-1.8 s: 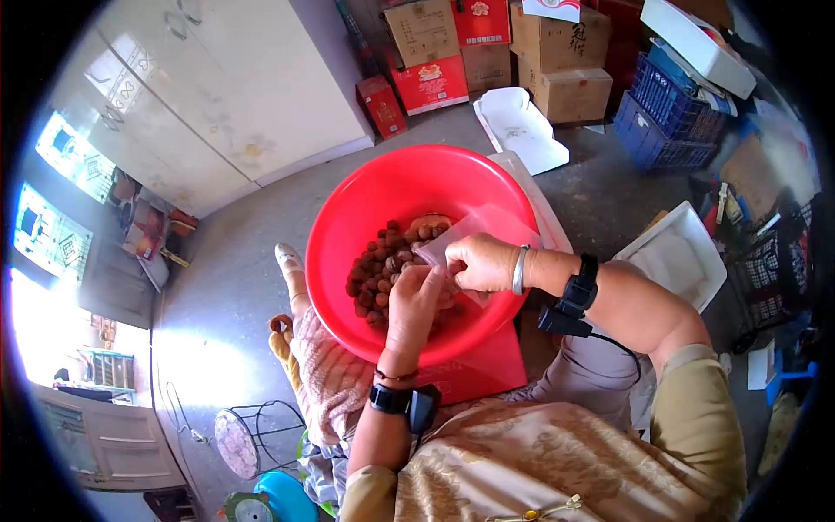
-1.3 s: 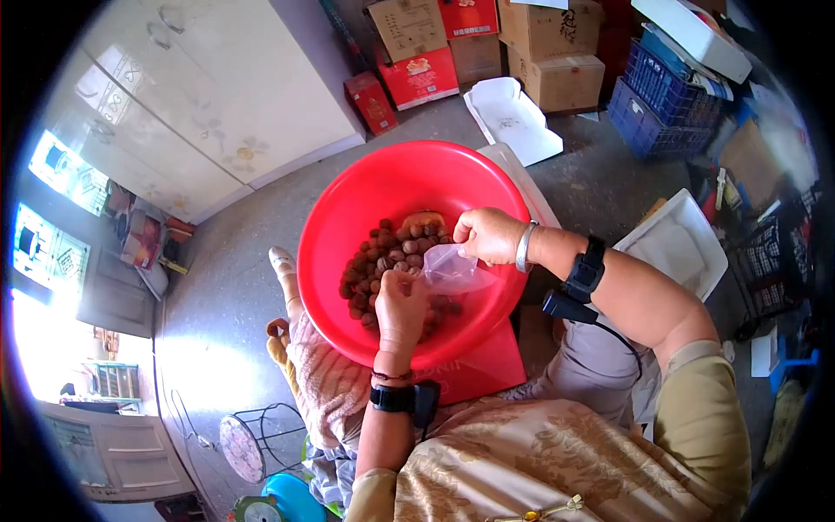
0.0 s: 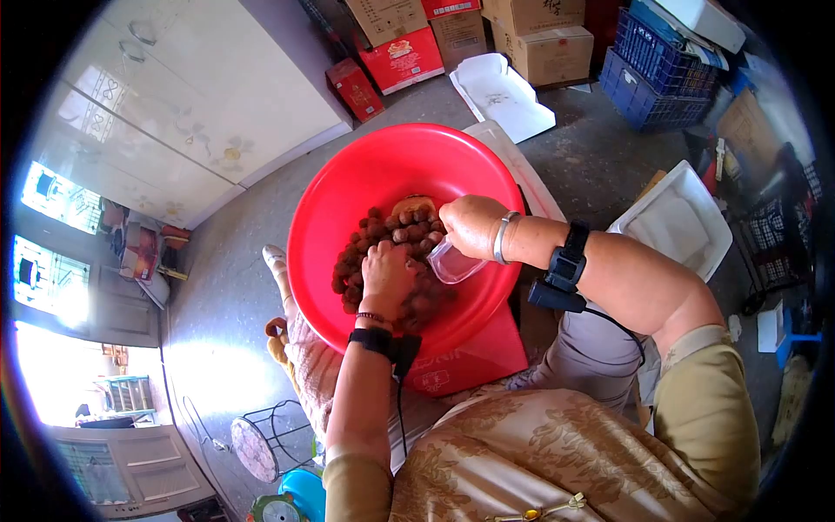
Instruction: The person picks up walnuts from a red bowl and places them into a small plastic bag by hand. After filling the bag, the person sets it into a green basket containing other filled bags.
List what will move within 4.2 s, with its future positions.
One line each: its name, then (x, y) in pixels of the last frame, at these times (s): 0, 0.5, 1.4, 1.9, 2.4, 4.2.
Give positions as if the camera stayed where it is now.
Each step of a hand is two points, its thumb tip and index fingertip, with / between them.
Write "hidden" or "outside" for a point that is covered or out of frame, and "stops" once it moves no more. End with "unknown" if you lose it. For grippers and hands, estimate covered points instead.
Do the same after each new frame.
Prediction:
left hand: (411, 262)/(407, 250) (407, 247)/(397, 240) (407, 267)/(402, 259) (411, 287)/(409, 269) (412, 281)/(405, 270) (423, 299)/(417, 291)
right hand: (451, 231)/(456, 225) (452, 226)/(456, 226) (470, 231)/(466, 227) (465, 233)/(465, 229) stops

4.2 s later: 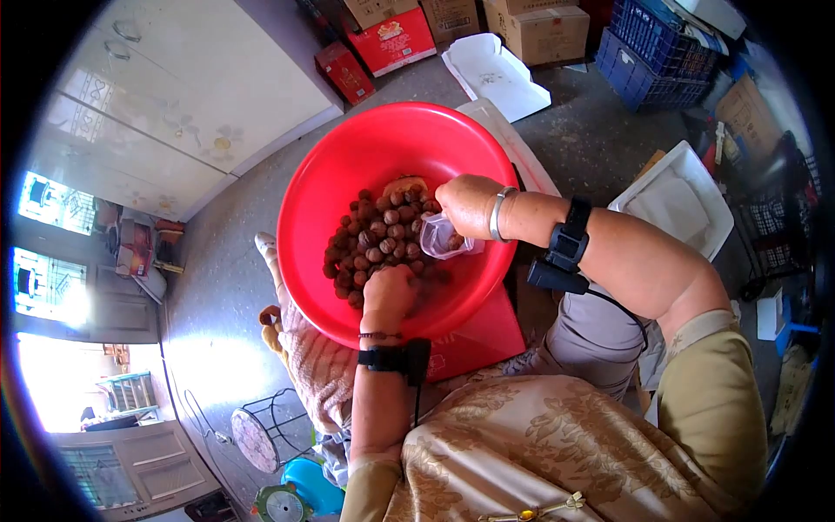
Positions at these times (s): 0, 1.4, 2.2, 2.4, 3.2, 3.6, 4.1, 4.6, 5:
left hand: (415, 282)/(410, 273) (418, 245)/(412, 243) (442, 279)/(443, 266) (420, 243)/(416, 239) (368, 257)/(361, 252) (379, 295)/(367, 284) (387, 254)/(386, 250) (416, 245)/(405, 236) (408, 304)/(403, 293)

